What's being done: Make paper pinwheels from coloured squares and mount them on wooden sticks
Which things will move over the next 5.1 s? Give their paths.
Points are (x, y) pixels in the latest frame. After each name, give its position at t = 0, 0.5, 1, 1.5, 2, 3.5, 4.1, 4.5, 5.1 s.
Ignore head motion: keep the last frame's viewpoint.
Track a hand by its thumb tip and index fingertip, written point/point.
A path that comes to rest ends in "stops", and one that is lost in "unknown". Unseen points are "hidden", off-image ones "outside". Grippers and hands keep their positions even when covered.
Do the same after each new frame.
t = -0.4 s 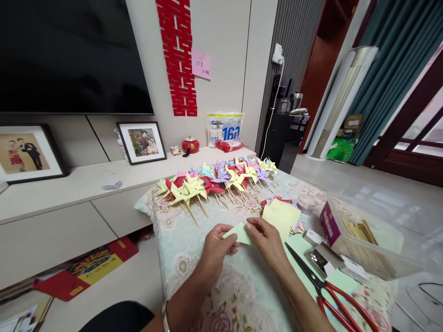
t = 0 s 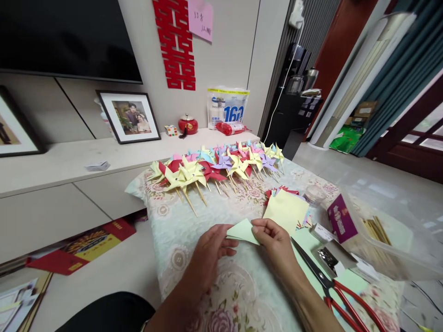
light green paper square: (243, 231) (235, 248) (237, 256) (238, 246) (239, 249) (249, 239) (249, 241) (246, 241) (244, 237)
left hand: (230, 224)/(235, 228) (236, 235)/(236, 229) (240, 244)/(237, 242) (235, 238)/(231, 235) (238, 243)/(234, 238) (245, 252)/(244, 229) (239, 243)/(239, 243) (236, 237)/(232, 236) (241, 242)/(238, 241)
right hand: (251, 227)/(253, 224) (244, 239)/(242, 235) (243, 240)/(241, 237) (249, 229)/(241, 233) (246, 235)/(241, 233) (253, 237)/(252, 218) (251, 239)/(247, 222) (250, 237)/(249, 221) (248, 234)/(247, 218)

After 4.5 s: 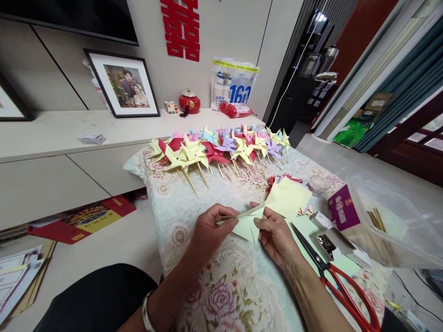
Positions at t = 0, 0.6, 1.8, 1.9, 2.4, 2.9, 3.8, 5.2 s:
light green paper square: (249, 224) (248, 219) (241, 227) (246, 218) (250, 208) (245, 211) (233, 208) (241, 210)
left hand: (239, 219)/(235, 218) (245, 224)/(240, 223) (231, 205)/(233, 209) (226, 198)/(234, 205) (252, 225)/(251, 214) (241, 211)/(239, 203) (238, 209)/(236, 205) (241, 219)/(233, 232)
right hand: (253, 220)/(252, 205) (253, 217)/(251, 202) (249, 224)/(246, 208) (255, 216)/(255, 202) (257, 213)/(261, 203) (252, 216)/(254, 204) (252, 227)/(245, 225) (245, 224)/(249, 232)

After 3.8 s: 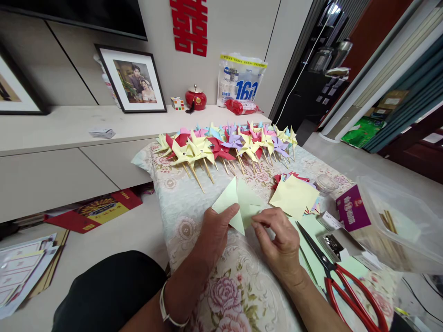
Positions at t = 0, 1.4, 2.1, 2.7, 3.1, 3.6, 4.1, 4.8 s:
light green paper square: (239, 204) (247, 206) (249, 208) (247, 208) (248, 215) (249, 225) (251, 225) (254, 221)
left hand: (245, 205)/(242, 201) (246, 215)/(239, 228) (247, 217)/(245, 224) (246, 216)/(243, 221) (244, 217)/(239, 223) unknown
right hand: (258, 224)/(251, 221) (250, 220)/(254, 229) (250, 221)/(255, 230) (255, 218)/(257, 227) (275, 205)/(272, 195) (252, 225)/(257, 195) (253, 225)/(259, 195) (257, 220)/(262, 195)

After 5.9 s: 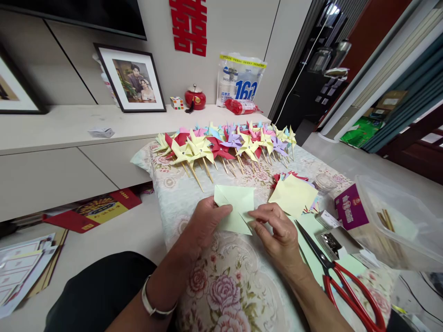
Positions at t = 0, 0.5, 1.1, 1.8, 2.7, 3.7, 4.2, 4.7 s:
light green paper square: (235, 207) (236, 209) (242, 213) (244, 215) (245, 215) (246, 231) (250, 231) (256, 224)
left hand: (236, 209)/(238, 201) (237, 213)/(236, 212) (240, 218)/(242, 215) (244, 223)/(244, 220) (245, 224)/(247, 221) (238, 237)/(243, 238) (245, 240)/(246, 240) (251, 217)/(249, 215)
right hand: (255, 221)/(249, 213) (248, 229)/(239, 230) (245, 226)/(249, 233) (247, 224)/(254, 232) (246, 225)/(252, 231) (252, 233)/(247, 201) (251, 238)/(247, 201) (255, 225)/(260, 193)

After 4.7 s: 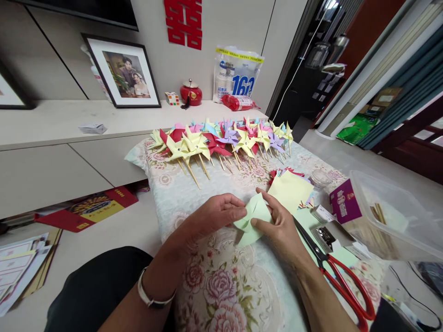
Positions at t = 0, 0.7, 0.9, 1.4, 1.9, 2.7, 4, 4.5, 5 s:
light green paper square: (252, 219) (252, 212) (252, 213) (252, 213) (251, 213) (251, 214) (233, 206) (237, 211) (241, 212)
left hand: (247, 213)/(246, 211) (256, 216)/(255, 211) (254, 218)/(254, 211) (256, 210)/(255, 210) (255, 212)/(256, 207) (254, 216)/(253, 210) (234, 206)/(233, 206) (239, 212)/(240, 208) (243, 217)/(244, 212)
right hand: (252, 220)/(256, 189) (255, 211)/(262, 189) (254, 212)/(259, 190) (255, 211)/(261, 190) (255, 211)/(260, 191) (254, 211)/(258, 193) (245, 223)/(235, 224) (242, 220)/(245, 227) (244, 220)/(252, 228)

